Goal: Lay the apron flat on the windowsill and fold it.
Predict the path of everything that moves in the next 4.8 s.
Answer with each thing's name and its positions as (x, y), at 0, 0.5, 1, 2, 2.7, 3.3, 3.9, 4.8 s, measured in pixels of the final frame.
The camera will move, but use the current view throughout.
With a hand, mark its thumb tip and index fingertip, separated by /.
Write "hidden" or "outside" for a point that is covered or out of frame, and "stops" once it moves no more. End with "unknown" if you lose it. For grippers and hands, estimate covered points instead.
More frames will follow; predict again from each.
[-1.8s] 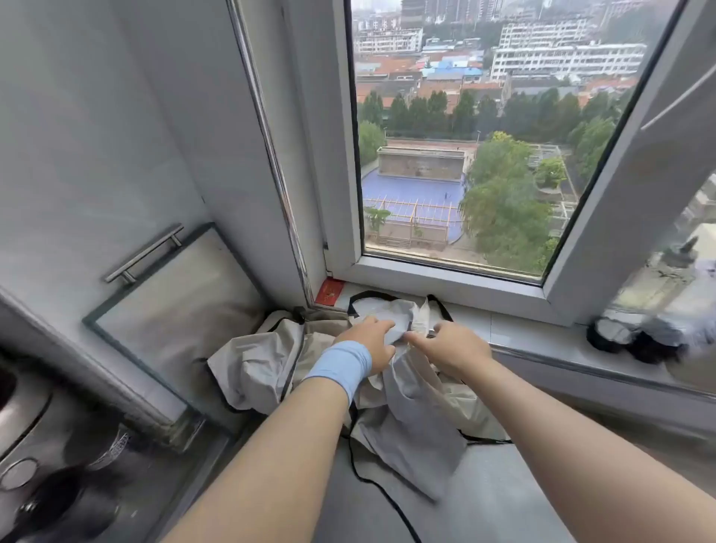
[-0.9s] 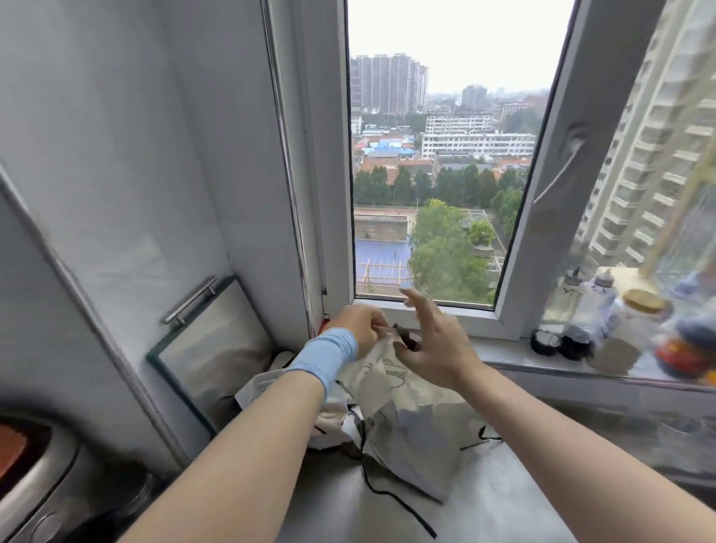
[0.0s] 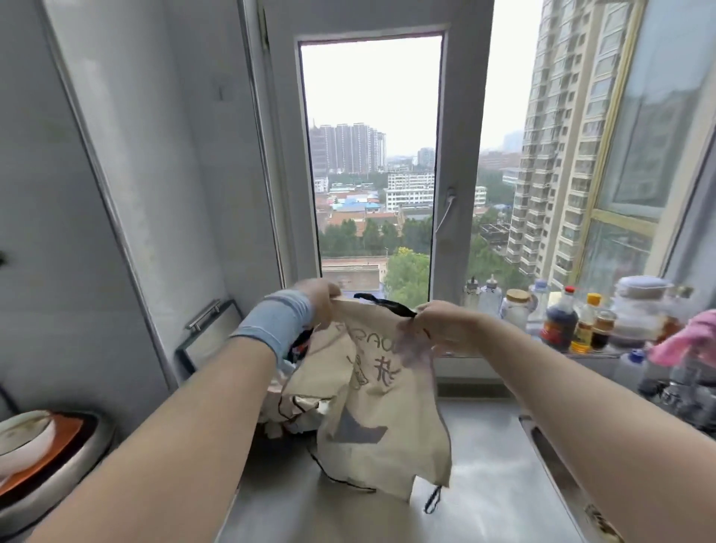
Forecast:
beige printed apron with black straps: (378, 401) (418, 433) (405, 423) (410, 471) (409, 445) (422, 474) (413, 500) (426, 490)
left hand: (318, 316)/(333, 315) (354, 297)/(347, 298) (360, 336)/(359, 336) (394, 457)/(382, 426) (385, 382)/(388, 365) (386, 447)/(395, 449) (360, 456)/(363, 449) (367, 424)/(368, 422)
right hand: (399, 334)/(397, 338) (471, 306)/(457, 316) (430, 340)/(432, 353) (415, 443)/(417, 422) (414, 386)/(414, 386) (435, 439)/(434, 439) (406, 460)/(399, 458) (434, 431)/(433, 422)

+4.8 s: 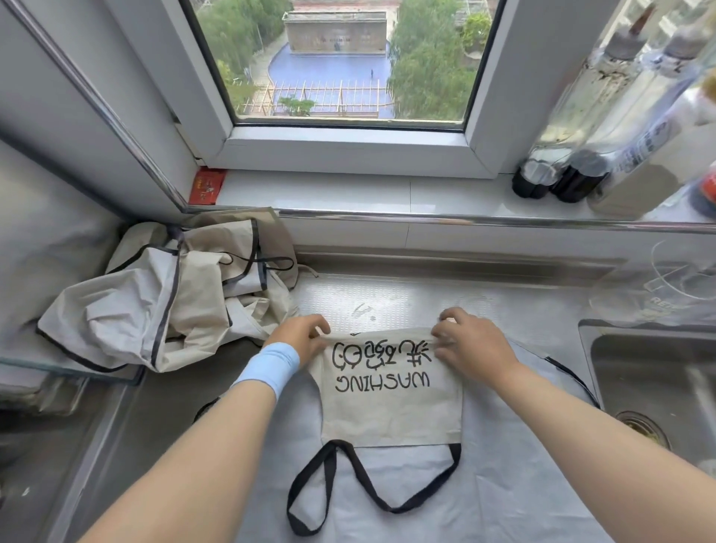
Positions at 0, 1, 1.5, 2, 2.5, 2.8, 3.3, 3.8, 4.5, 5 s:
beige printed apron with black straps: (408, 453) (404, 440) (397, 423) (394, 426) (404, 448) (391, 479) (367, 522) outside (474, 509) (453, 458)
left hand: (324, 338)/(326, 333) (303, 326)/(323, 312) (363, 348)/(354, 303) (332, 362)/(333, 323) (242, 469)/(226, 452) (225, 514)/(197, 493) outside outside (384, 518)/(382, 471) (369, 402)/(376, 373)
right hand: (436, 350)/(435, 332) (450, 305)/(449, 303) (404, 339)/(405, 305) (353, 373)/(355, 333) (340, 476)/(333, 429) (299, 533)/(307, 469) outside (351, 534)/outside (452, 508)/(425, 460) (430, 395)/(420, 382)

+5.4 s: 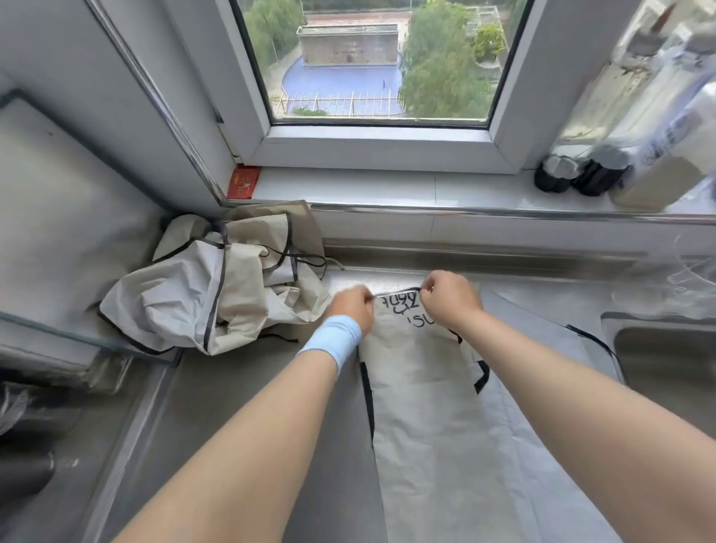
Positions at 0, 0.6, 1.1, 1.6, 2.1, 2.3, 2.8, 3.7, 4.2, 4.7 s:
beige printed apron with black straps: (459, 414) (458, 391) (424, 392) (442, 422) (450, 434) (445, 474) (369, 456) (422, 453) (419, 446) (426, 417)
left hand: (366, 302)/(369, 296) (403, 356)/(385, 300) (383, 359)/(371, 313) (474, 421)/(474, 397) (516, 480)/(488, 428) (497, 423)/(491, 433) (313, 480)/(320, 477) (422, 389)/(418, 402) (325, 361)/(332, 363) (445, 304)/(455, 297)
right hand: (429, 291)/(422, 296) (435, 334)/(430, 311) (397, 344)/(393, 307) (514, 417)/(525, 386) (537, 465)/(541, 465) (485, 467)/(491, 457) (400, 461)/(381, 434) (458, 386)/(457, 379) (400, 358)/(393, 362) (504, 319)/(504, 301)

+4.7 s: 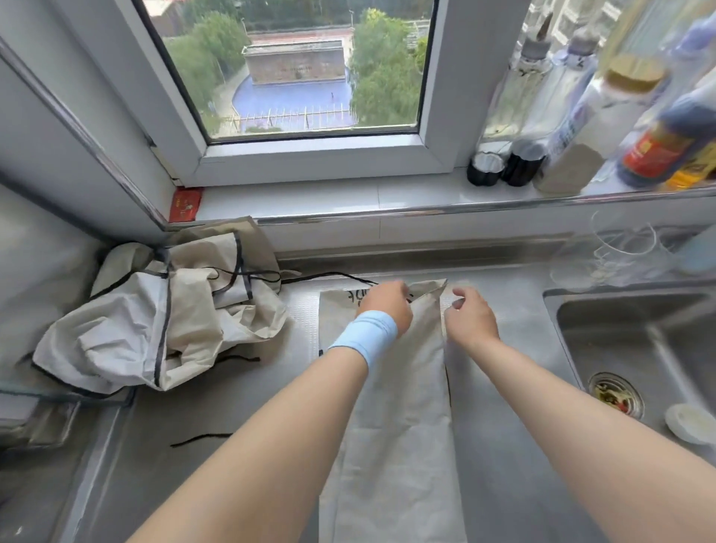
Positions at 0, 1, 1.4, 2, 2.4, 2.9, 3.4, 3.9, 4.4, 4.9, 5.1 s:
beige printed apron with black straps: (394, 414) (383, 382) (378, 377) (372, 395) (368, 395) (373, 431) (378, 457) (382, 463) (401, 507) (414, 492) (407, 460)
left hand: (398, 302)/(407, 294) (393, 285)/(400, 268) (386, 274)/(392, 262) (351, 351)/(332, 312) (340, 361)/(333, 332) (346, 435)/(329, 442) outside outside/(380, 519) outside (360, 462)/(357, 431) (408, 507)/(406, 461)
right hand: (455, 309)/(455, 292) (414, 287)/(410, 289) (404, 289)/(406, 270) (377, 306)/(390, 276) (365, 333)/(369, 297) (375, 439)/(372, 396) (395, 501)/(381, 453) outside outside (450, 423)/(454, 444) (438, 415)/(444, 381)

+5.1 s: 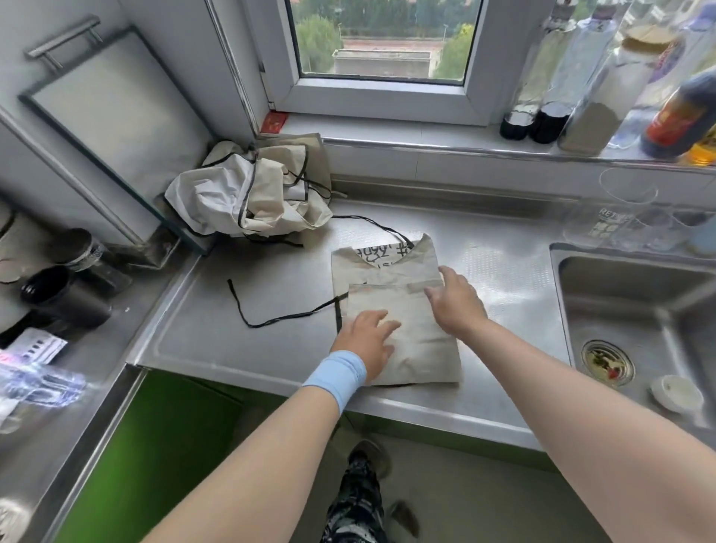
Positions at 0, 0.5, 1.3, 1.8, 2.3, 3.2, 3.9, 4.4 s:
beige printed apron with black straps: (397, 317) (389, 313) (390, 304) (390, 306) (390, 295) (391, 300) (390, 293) (391, 288)
left hand: (390, 342)/(397, 317) (371, 352)/(362, 318) (359, 360)/(354, 355) (354, 287)/(350, 291) (358, 280)/(352, 259) (373, 310)/(380, 288) (377, 329)/(364, 301) (365, 305)/(361, 310)
right hand: (429, 288)/(441, 272) (409, 352)/(405, 320) (434, 336)/(433, 341) (423, 283)/(417, 275) (425, 271)/(427, 263) (420, 290)/(426, 257) (427, 334)/(410, 301) (422, 297)/(428, 309)

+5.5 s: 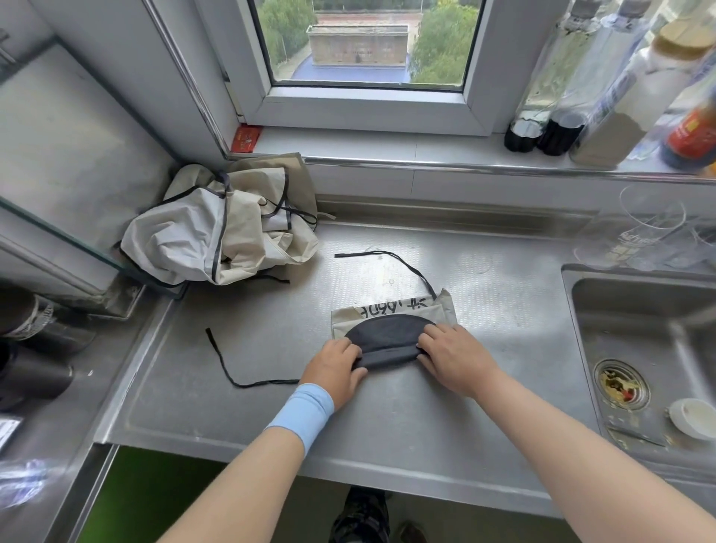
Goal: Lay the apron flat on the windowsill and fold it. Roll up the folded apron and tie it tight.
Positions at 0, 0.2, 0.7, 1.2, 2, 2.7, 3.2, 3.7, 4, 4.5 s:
beige printed apron with black straps: (392, 334) (391, 329) (391, 326) (388, 320) (383, 317) (387, 315) (381, 332) (343, 354) (326, 380) (258, 360)
left hand: (366, 364)/(359, 354) (359, 349)/(356, 346) (356, 372)/(364, 358) (357, 330)/(356, 326) (349, 321)/(361, 314) (359, 332)/(375, 311) (365, 340)/(375, 332) (342, 375)/(342, 379) (333, 412)/(339, 395) (264, 354)/(278, 334)
right hand: (422, 358)/(429, 353) (416, 335)/(422, 334) (424, 342)/(424, 346) (417, 319)/(411, 313) (416, 310)/(409, 306) (413, 329)/(402, 307) (397, 319)/(390, 317) (377, 344)/(346, 314) (353, 354)/(329, 326) (262, 335)/(268, 348)

